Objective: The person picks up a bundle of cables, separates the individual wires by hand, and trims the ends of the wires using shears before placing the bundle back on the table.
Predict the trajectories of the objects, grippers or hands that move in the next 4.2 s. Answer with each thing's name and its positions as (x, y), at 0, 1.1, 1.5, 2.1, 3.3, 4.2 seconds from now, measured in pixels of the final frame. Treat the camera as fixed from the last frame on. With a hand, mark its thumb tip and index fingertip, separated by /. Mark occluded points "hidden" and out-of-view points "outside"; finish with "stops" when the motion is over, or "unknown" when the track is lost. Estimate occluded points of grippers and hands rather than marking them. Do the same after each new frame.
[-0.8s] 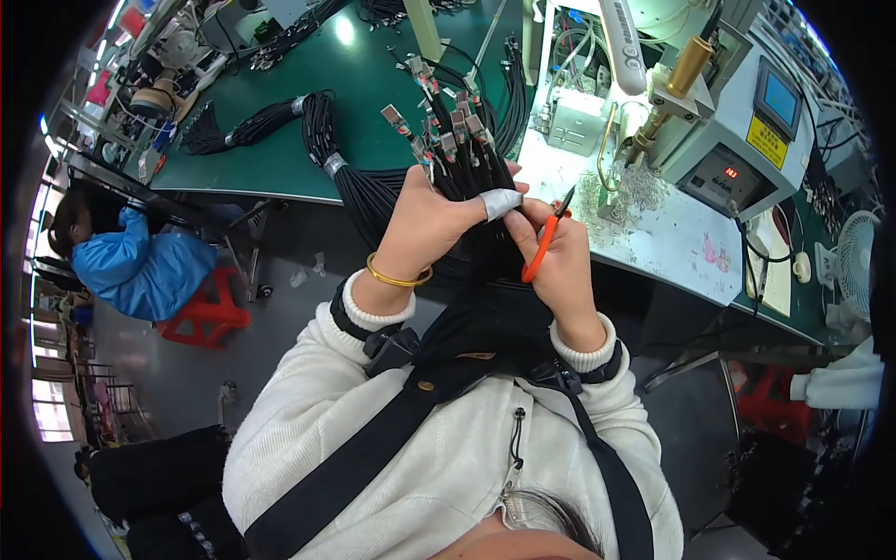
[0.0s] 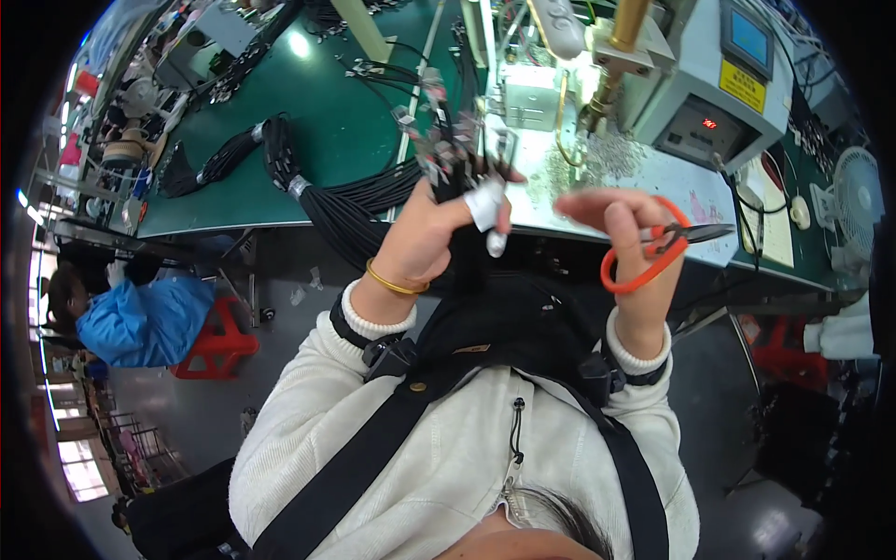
black cable bundle with metal connectors: (459, 178) (531, 239) (530, 231) (515, 216) (505, 205) (530, 163)
orange-handled shears: (664, 241) (592, 280) (622, 232) (599, 236) (559, 261) (612, 161)
left hand: (499, 194)/(521, 176) (563, 253)/(575, 232) (561, 248)/(563, 237) (549, 235)/(546, 223) (544, 224)/(546, 208) (560, 158)/(560, 159)
right hand: (592, 215)/(580, 194) (567, 261)/(545, 216) (593, 227)/(592, 221) (562, 241)/(561, 246) (545, 269)/(569, 269) (584, 161)/(586, 170)

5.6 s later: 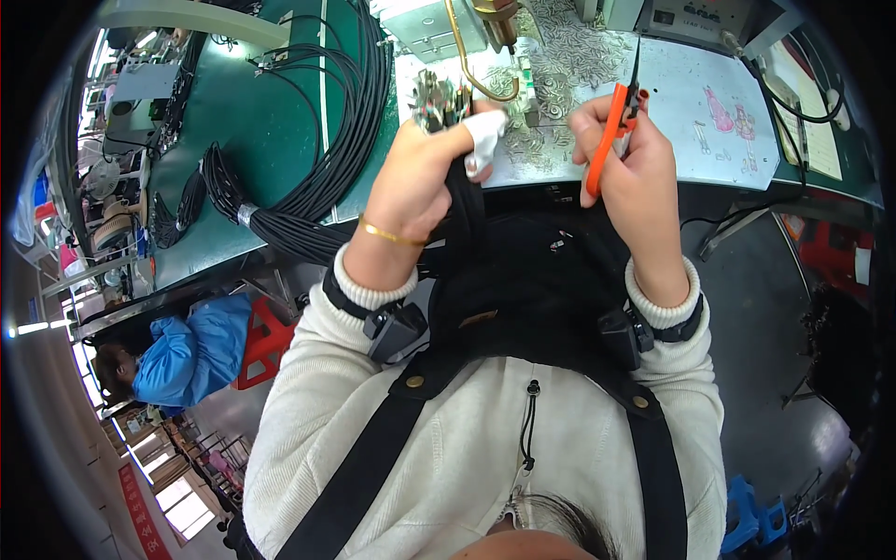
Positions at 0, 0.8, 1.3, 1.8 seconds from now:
black cable bundle with metal connectors: (447, 120) (463, 92) (457, 92) (464, 176)
orange-handled shears: (620, 119) (573, 60) (579, 68) (568, 152)
left hand: (491, 120)/(496, 111) (501, 87)/(502, 86) (502, 94)/(506, 87) (502, 181)/(510, 165)
right hand: (573, 120)/(574, 129) (537, 69)/(538, 84) (536, 75)/(541, 87) (528, 155)/(535, 142)

